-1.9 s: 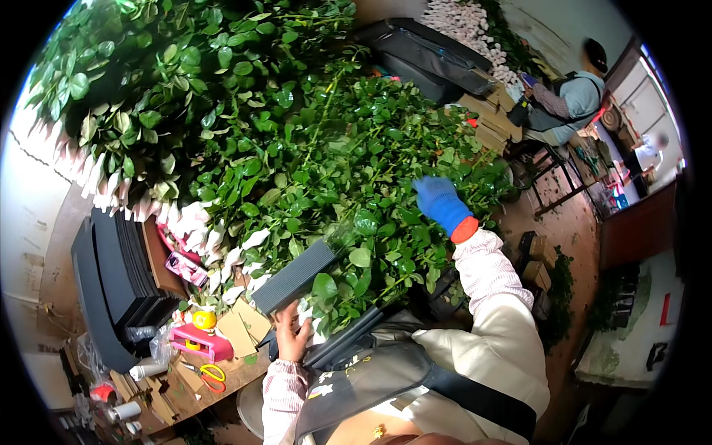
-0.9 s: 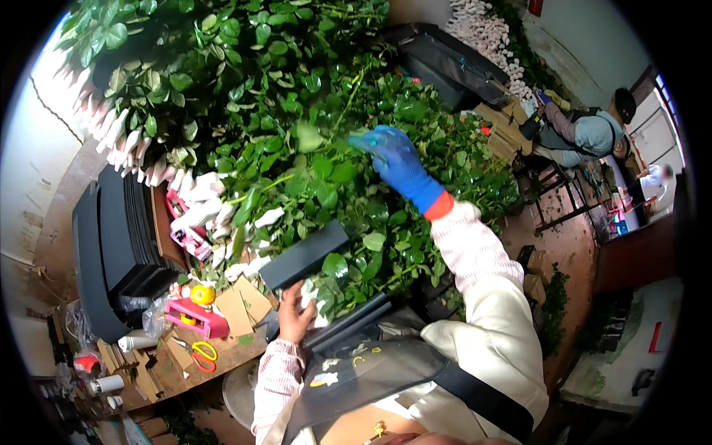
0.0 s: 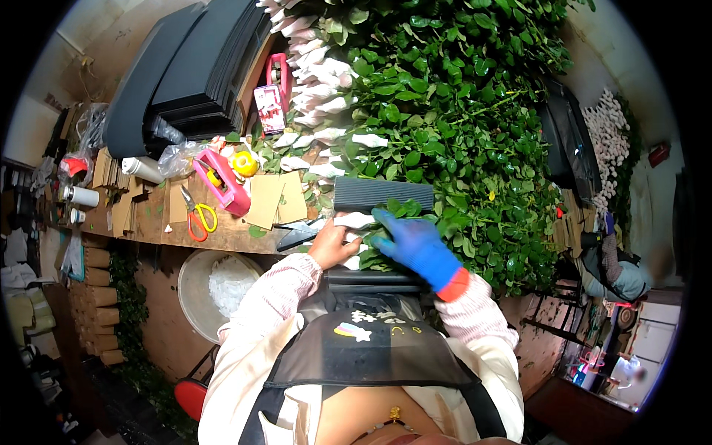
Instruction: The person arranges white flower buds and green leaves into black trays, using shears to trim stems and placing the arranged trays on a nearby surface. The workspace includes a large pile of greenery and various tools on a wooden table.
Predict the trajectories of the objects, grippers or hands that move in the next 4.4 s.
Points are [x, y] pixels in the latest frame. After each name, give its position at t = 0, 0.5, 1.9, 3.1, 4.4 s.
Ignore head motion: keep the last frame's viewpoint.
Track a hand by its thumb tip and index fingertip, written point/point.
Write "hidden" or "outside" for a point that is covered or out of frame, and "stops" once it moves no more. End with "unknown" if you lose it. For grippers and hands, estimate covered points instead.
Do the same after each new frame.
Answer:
bunch of white bud sleeves: [352, 235] [358, 233] [334, 236] [326, 239] [274, 269]
left hand: [358, 240]/[360, 221] [356, 219]/[349, 221] [340, 230]/[331, 232] [315, 228]/[312, 235] [256, 257]/[263, 263]
right hand: [377, 240]/[379, 216] [378, 224]/[386, 220] [364, 222]/[366, 216] [357, 237]/[360, 208] [366, 261]/[371, 257]

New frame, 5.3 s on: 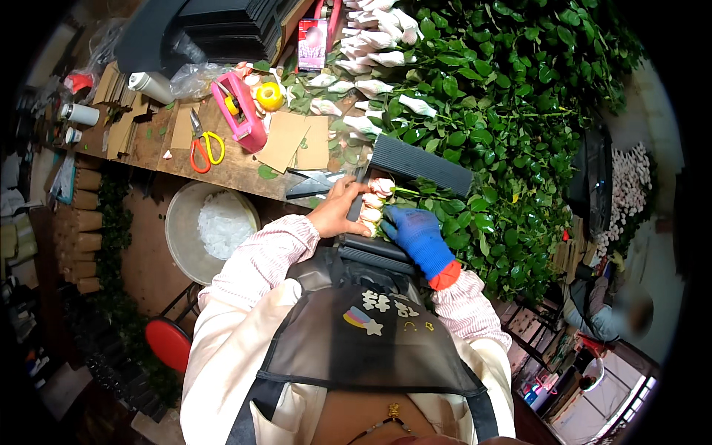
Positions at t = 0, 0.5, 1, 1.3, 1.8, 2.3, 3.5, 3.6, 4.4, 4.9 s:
left hand: [366, 237]/[366, 187] [373, 223]/[366, 189] [376, 211]/[369, 199] [374, 210]/[361, 176] [375, 201]/[367, 185] [374, 201]/[362, 187] [378, 200]/[371, 183] [376, 199]/[369, 181] [365, 196]/[370, 184] [359, 205]/[373, 170]
right hand: [384, 225]/[390, 216] [388, 218]/[395, 209] [395, 207]/[402, 192] [385, 200]/[392, 194] [396, 207]/[394, 196] [390, 206]/[389, 183] [437, 286]/[426, 287] [455, 282]/[439, 285] [402, 242]/[411, 224] [403, 249]/[411, 227]

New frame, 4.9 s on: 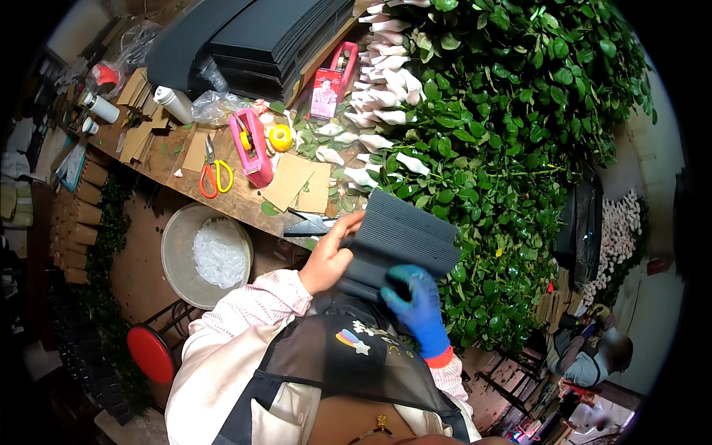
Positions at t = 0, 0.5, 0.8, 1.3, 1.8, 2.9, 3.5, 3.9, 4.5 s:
brown cardboard piece: [286, 181] [286, 181] [286, 181] [280, 178] [376, 256] [385, 248] stops
leafy pale pink rose stem: hidden hidden hidden hidden hidden [457, 205] [458, 286] [444, 313] [444, 313]
left hand: [349, 249]/[365, 219] [375, 269]/[393, 240] [379, 262]/[394, 241] [385, 259]/[396, 246] [367, 265]/[383, 247] [353, 261]/[360, 257] [356, 277]/[371, 232] [347, 280]/[354, 265] [351, 282]/[358, 270]
right hand: [386, 293]/[395, 274] [386, 282]/[393, 266] [325, 252]/[329, 241] [297, 186]/[296, 179] [389, 265]/[391, 269] [474, 224]/[475, 209] [494, 300]/[487, 285] [470, 290]/[470, 277] [453, 226]/[453, 217]

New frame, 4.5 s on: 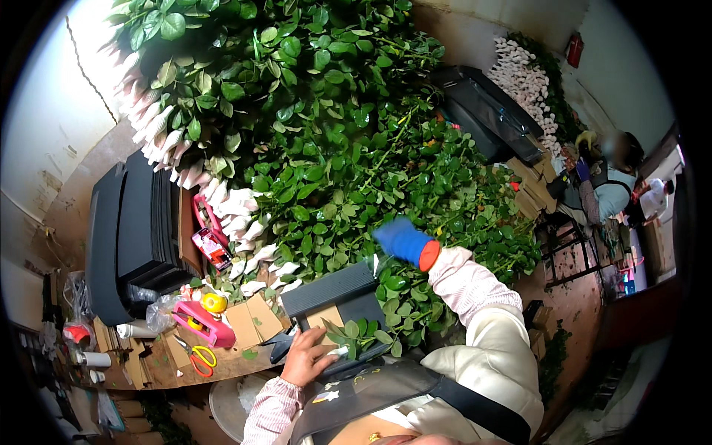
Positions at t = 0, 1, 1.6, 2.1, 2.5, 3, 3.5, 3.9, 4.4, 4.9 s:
leafy pale pink rose stem: [362, 234] [354, 175] [380, 186] [388, 199] [365, 223] [392, 311] [400, 320] stops
leafy pale pink rose stem: hidden hidden hidden [388, 233] [388, 233] [388, 233] [388, 233] [388, 227] [403, 293] [398, 309]
left hand: [335, 359]/[333, 347] [334, 358]/[331, 346] [333, 357]/[330, 345] [333, 359]/[329, 347] [333, 358]/[328, 346] [336, 359]/[313, 319] [336, 359]/[330, 338] [333, 347]/[328, 339] [333, 348]/[310, 318] [332, 346]/[323, 323]
right hand: [380, 246]/[376, 239] [390, 167]/[375, 154] [412, 194]/[400, 161] [410, 208]/[404, 186] [372, 236]/[367, 219] [438, 295]/[417, 291] [429, 292]/[420, 285] [408, 231]/[402, 220] [422, 293]/[417, 291] [365, 206]/[362, 182]

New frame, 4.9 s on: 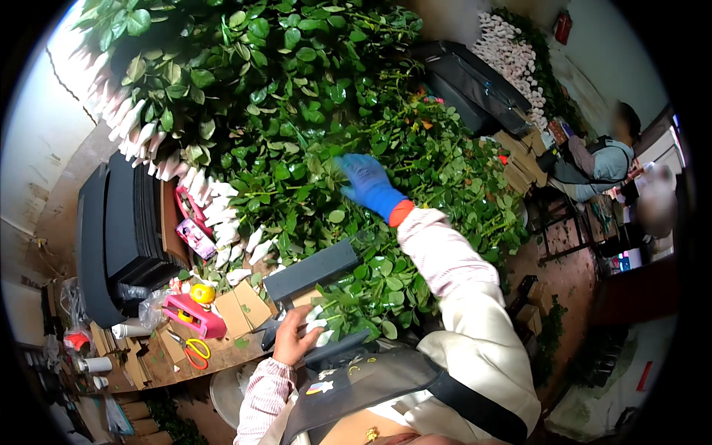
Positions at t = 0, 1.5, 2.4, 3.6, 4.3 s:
leafy pale pink rose stem: [339, 189] [367, 162] [370, 273] stops
leafy pale pink rose stem: hidden hidden [334, 200] [338, 205] [373, 264]
right hand: [345, 186]/[340, 161] [432, 161]/[421, 148] [406, 205]/[398, 201] [363, 211]/[355, 205] [429, 251]/[413, 238]

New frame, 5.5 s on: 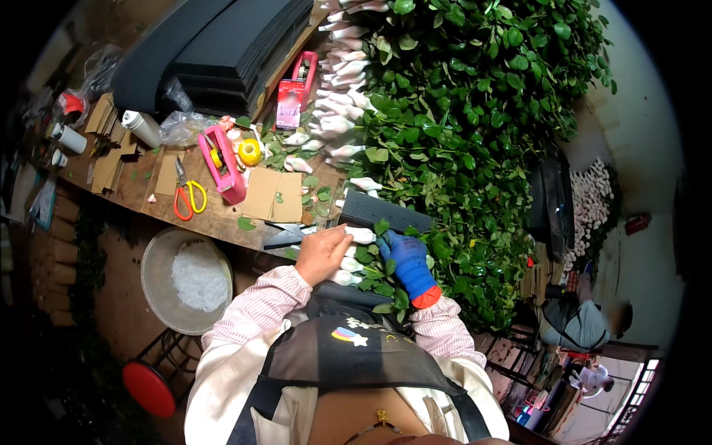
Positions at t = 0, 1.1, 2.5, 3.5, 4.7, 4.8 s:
leafy pale pink rose stem: [425, 267] [425, 267] [425, 267] [425, 267] [411, 262] [411, 265]
bunch of white bud sleeves: [355, 247] [344, 256] [314, 282] hidden hidden hidden
left hand: [348, 237]/[342, 242] [346, 251]/[334, 244] [339, 272]/[327, 270] [327, 274]/[337, 231] [349, 273]/[344, 237] [349, 273]/[344, 239]
right hand: [377, 242]/[385, 238] [369, 254]/[383, 236] [361, 283]/[368, 274] [368, 281]/[368, 279] [363, 261]/[370, 254] [357, 261]/[366, 256]

